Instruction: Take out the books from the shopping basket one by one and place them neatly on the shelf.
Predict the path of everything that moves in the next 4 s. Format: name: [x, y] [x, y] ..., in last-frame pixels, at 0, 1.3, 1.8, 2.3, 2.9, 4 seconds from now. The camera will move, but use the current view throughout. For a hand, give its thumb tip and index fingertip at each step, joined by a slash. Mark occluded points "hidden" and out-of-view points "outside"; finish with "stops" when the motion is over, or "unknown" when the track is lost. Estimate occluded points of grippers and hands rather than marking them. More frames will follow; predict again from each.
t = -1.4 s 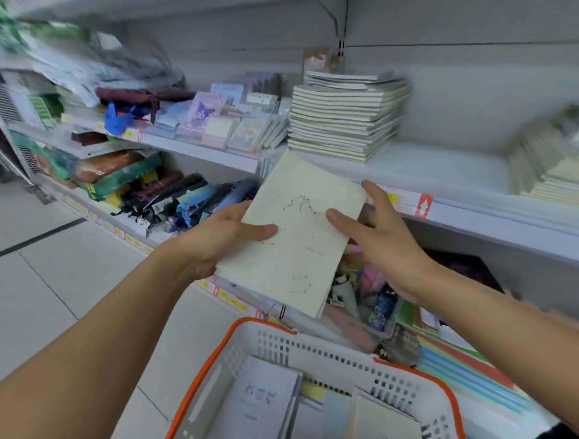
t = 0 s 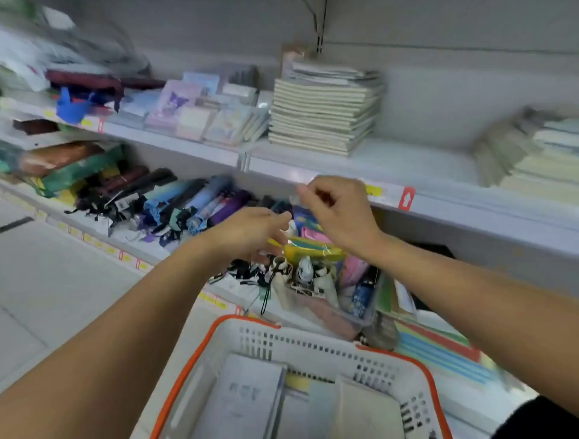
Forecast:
cream constellation notebook: [367, 415] [255, 381] [246, 363] [266, 338] [288, 281] hidden
peach floral bear notebook: hidden outside outside [341, 394] [311, 214] [319, 38]
left hand: [291, 214]/[290, 230] [294, 352]/[279, 338] [282, 323]/[274, 316] [302, 302]/[296, 302] [262, 182]/[268, 187] [215, 89]/[238, 98]
right hand: [302, 183]/[314, 205] [288, 343]/[285, 335] outside/[334, 414] [342, 335]/[343, 334] [326, 197]/[337, 188] [337, 62]/[347, 67]

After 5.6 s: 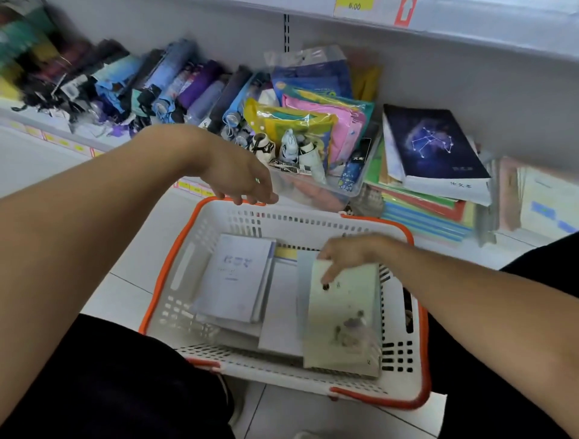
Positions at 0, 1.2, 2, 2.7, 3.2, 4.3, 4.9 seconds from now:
pale yellow illustrated notebook: [344, 315] [189, 181] hidden hidden hidden hidden hidden
pale pink illustrated notebook: hidden [288, 255] [262, 46] outside outside hidden hidden
pale pink illustrated notebook: hidden [343, 327] [343, 327] hidden hidden [346, 323] [309, 287]
left hand: [278, 208]/[265, 207] [258, 178]/[262, 176] [250, 63]/[248, 40] outside outside [257, 185]/[252, 193] [275, 198]/[260, 204]
right hand: [321, 283]/[321, 275] [291, 216]/[288, 215] outside outside outside [333, 299]/[314, 267] [314, 254]/[310, 245]

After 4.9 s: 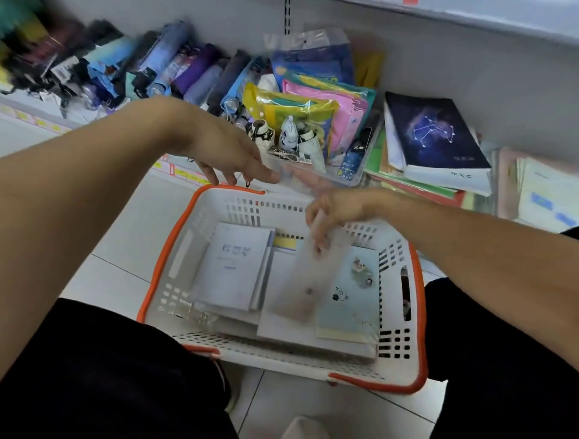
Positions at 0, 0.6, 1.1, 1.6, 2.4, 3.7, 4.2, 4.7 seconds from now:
pale pink illustrated notebook: [312, 272] [218, 195] [208, 169] outside hidden hidden hidden hidden
light blue illustrated notebook: [351, 294] [348, 295] [336, 286] [288, 97] outside hidden hidden hidden
pale yellow illustrated notebook: hidden [347, 333] [347, 333] [347, 333] [347, 333] [347, 333] [348, 307] [204, 201]
left hand: [276, 183]/[261, 190] [234, 175]/[225, 179] [236, 161]/[233, 164] [269, 16]/[281, 49] outside [258, 120]/[250, 135] [243, 188]/[235, 188] [249, 195]/[240, 192]
right hand: [314, 243]/[310, 233] [338, 294]/[342, 240] [340, 249]/[344, 237] [313, 24]/[308, 29] outside [264, 178]/[282, 190] [346, 286]/[325, 261] [253, 160]/[252, 144]

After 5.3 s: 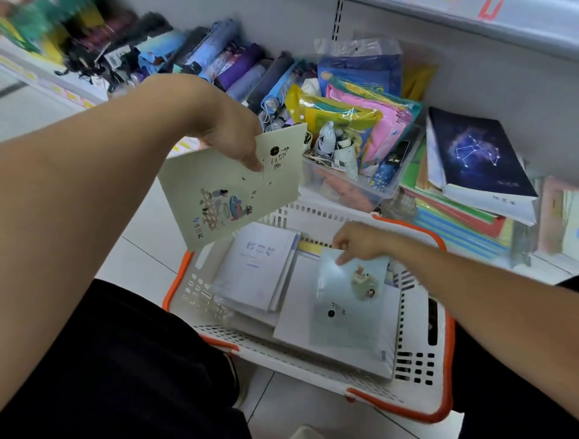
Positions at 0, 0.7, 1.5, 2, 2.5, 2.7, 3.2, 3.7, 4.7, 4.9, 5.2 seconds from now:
light blue illustrated notebook: [349, 300] [375, 29] hidden outside outside hidden hidden hidden hidden hidden hidden
white notebook with blue lettering: [255, 264] [255, 264] [255, 264] [255, 264] [255, 264] [255, 264] [255, 264] [255, 261] [221, 153] [215, 153] [200, 123]
white notebook with blue band: hidden hidden hidden hidden hidden hidden hidden hidden [259, 265] [257, 263] [270, 170]
left hand: [260, 170]/[255, 168] [355, 7]/[361, 1] outside outside outside [288, 150]/[274, 157] [288, 193]/[275, 190] [262, 192]/[251, 195] [226, 152]/[214, 146] [218, 150]/[205, 143] [191, 117]/[182, 107]
right hand: [340, 266]/[342, 258] outside outside outside [326, 25]/[319, 36] [272, 248]/[287, 235] [270, 256]/[282, 243] [277, 242]/[276, 241] [271, 266]/[293, 255] [275, 258]/[281, 253] [297, 153]/[291, 150]

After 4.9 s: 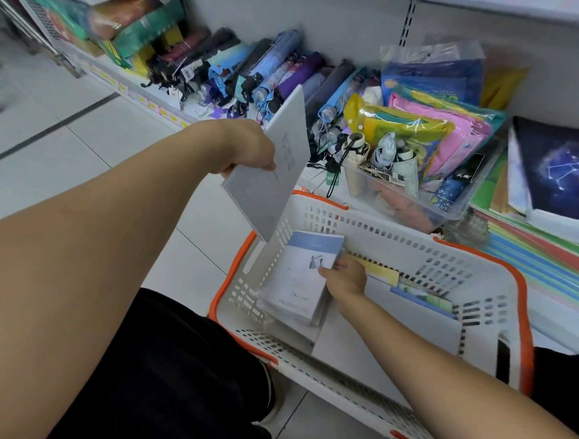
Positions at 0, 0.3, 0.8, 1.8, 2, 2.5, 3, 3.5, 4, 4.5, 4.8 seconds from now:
white notebook with blue lettering: [271, 165] [258, 133] outside hidden hidden hidden hidden hidden hidden hidden hidden
white notebook with blue band: [301, 274] [325, 185] outside outside outside hidden hidden hidden hidden hidden hidden
white notebook with blue band: hidden [316, 245] [316, 245] [316, 245] [316, 245] [316, 245] [299, 275] [303, 280] [310, 284] [316, 230] [283, 176]
left hand: [275, 163]/[263, 155] [252, 130]/[245, 120] outside outside outside [349, 99]/[335, 117] [300, 188]/[288, 186] [309, 185]/[302, 187] [316, 185]/[309, 185] [322, 195]/[296, 184] [298, 155]/[290, 146]
right hand: [321, 272]/[327, 267] [355, 169]/[349, 165] outside outside outside [315, 173]/[320, 186] [321, 259]/[333, 255] [332, 256]/[340, 253] [347, 250]/[347, 255] [354, 209]/[344, 195] [334, 210]/[334, 229]

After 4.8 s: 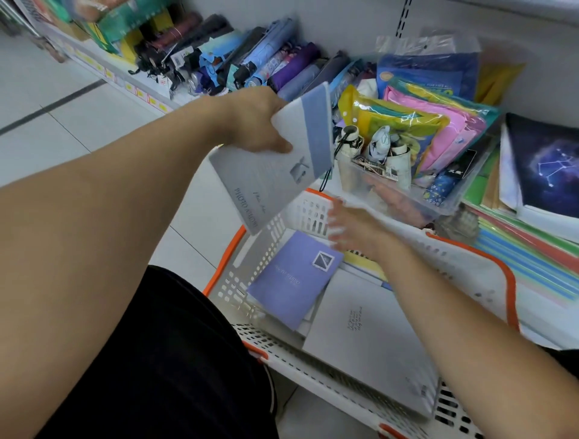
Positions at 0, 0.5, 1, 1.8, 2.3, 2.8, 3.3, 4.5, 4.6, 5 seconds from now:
white notebook with blue band: [274, 161] [239, 158] [318, 37] hidden hidden hidden hidden hidden hidden hidden
purple notebook: [295, 279] [303, 234] outside hidden outside outside hidden hidden hidden hidden
left hand: [291, 145]/[283, 136] [254, 134]/[249, 123] outside/[327, 24] outside outside outside [278, 157]/[270, 162] outside outside outside
right hand: [327, 204]/[326, 223] [332, 210]/[332, 201] outside outside outside outside [303, 257]/[332, 253] outside outside outside

